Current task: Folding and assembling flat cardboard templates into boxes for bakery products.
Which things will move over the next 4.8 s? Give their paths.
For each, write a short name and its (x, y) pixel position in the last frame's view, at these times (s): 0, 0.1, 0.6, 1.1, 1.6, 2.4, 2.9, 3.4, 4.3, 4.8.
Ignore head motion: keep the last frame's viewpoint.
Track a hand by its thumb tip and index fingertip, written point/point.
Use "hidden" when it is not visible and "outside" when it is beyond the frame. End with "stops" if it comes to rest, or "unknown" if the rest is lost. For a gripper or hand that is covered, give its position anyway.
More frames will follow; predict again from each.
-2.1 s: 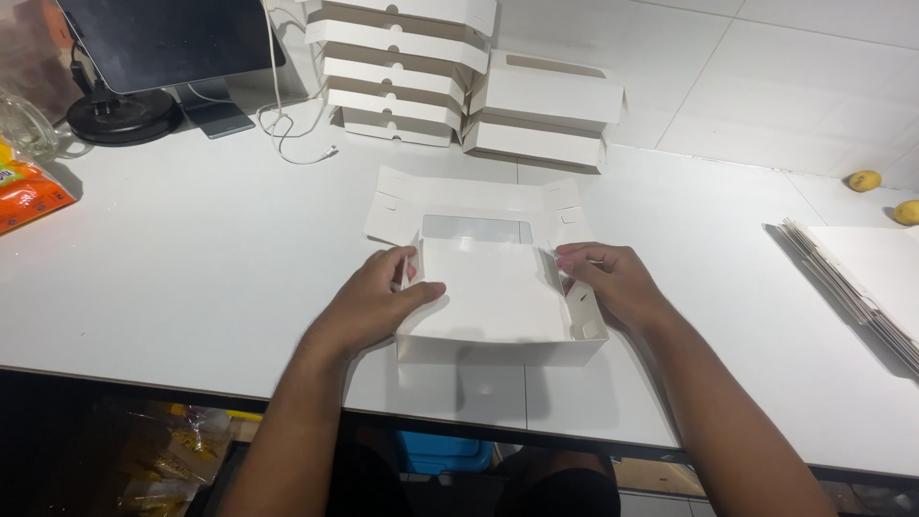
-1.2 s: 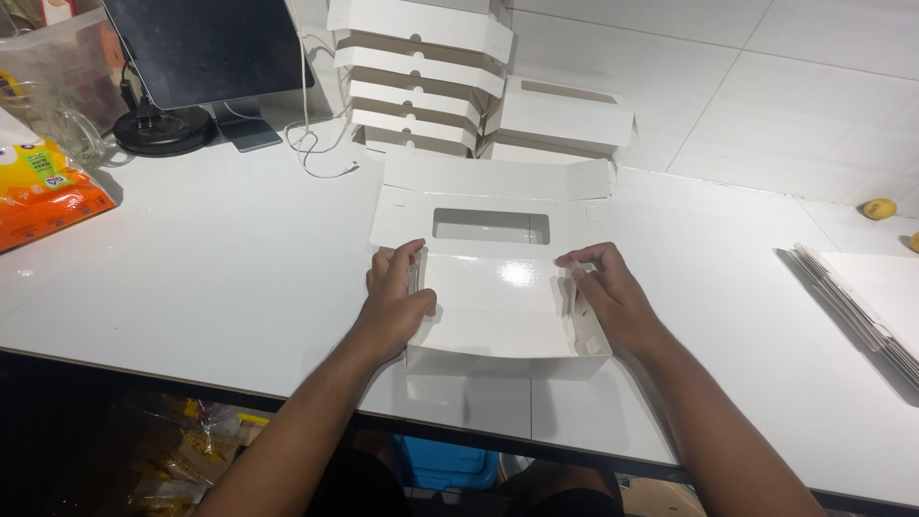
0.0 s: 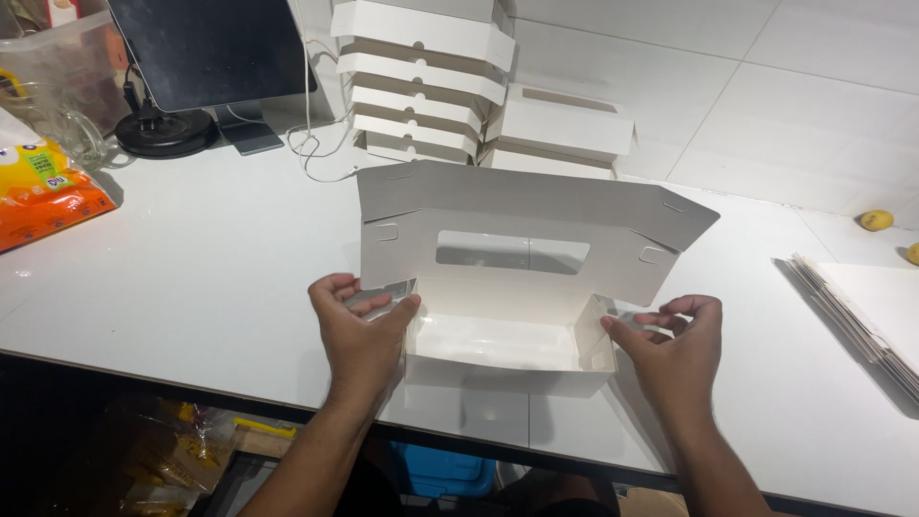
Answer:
white cardboard bakery box with window: (511, 290) (511, 290) (511, 298) (506, 332) (505, 350) (518, 249) (516, 226) (510, 224) (511, 230) (514, 233)
left hand: (413, 298)/(345, 280) (413, 304)/(377, 276) (409, 303)/(397, 293) (392, 295)/(407, 297) (383, 362)/(419, 290) (458, 289)/(432, 206) (470, 212)/(426, 180) (464, 217)/(433, 187) (466, 236)/(427, 186) (466, 231)/(440, 155)
right hand: (608, 326)/(670, 313) (605, 322)/(686, 278) (616, 325)/(627, 314) (614, 335)/(606, 347) (580, 385)/(585, 306) (642, 223)/(582, 257) (610, 218)/(589, 214) (587, 227)/(602, 202) (575, 247)/(604, 204) (587, 246)/(609, 220)

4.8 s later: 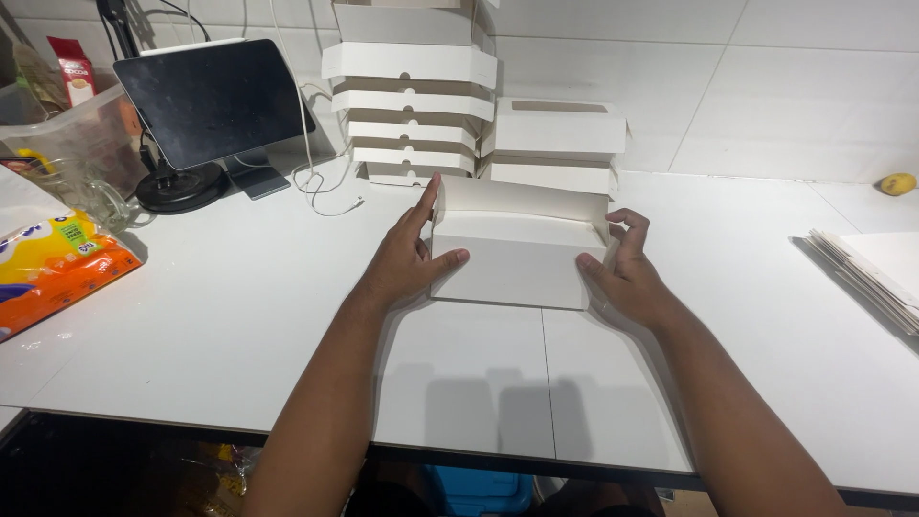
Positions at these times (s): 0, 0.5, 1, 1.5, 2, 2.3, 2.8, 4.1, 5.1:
white cardboard bakery box with window: (515, 247) (514, 251) (513, 256) (511, 262) (509, 259) (514, 255) (519, 245) (519, 233) (609, 182)
left hand: (466, 251)/(434, 181) (466, 277)/(431, 179) (457, 277)/(427, 202) (466, 263)/(428, 229) (460, 241)/(453, 219) (443, 224)/(426, 193) (455, 234)/(449, 211) (462, 232)/(430, 197) (492, 199)/(489, 199)
right hand: (590, 251)/(610, 223) (578, 256)/(604, 208) (585, 254)/(610, 221) (606, 230)/(608, 209) (604, 236)/(589, 241) (600, 237)/(594, 221) (597, 255)/(586, 225) (584, 250)/(593, 218) (696, 185)/(696, 192)

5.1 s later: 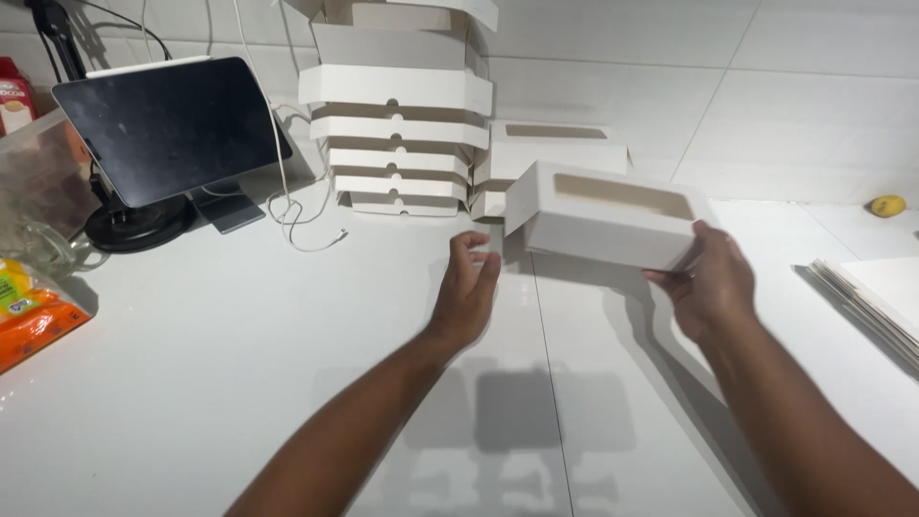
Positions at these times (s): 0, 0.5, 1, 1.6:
white cardboard bakery box with window: (610, 218) (603, 111) (560, 112) (551, 118)
left hand: (491, 247)/(485, 240) (502, 275)/(504, 276) stops
right hand: (706, 226)/(703, 230) (671, 103)/(694, 108) (626, 95)/(625, 105) (618, 101)/(632, 123)

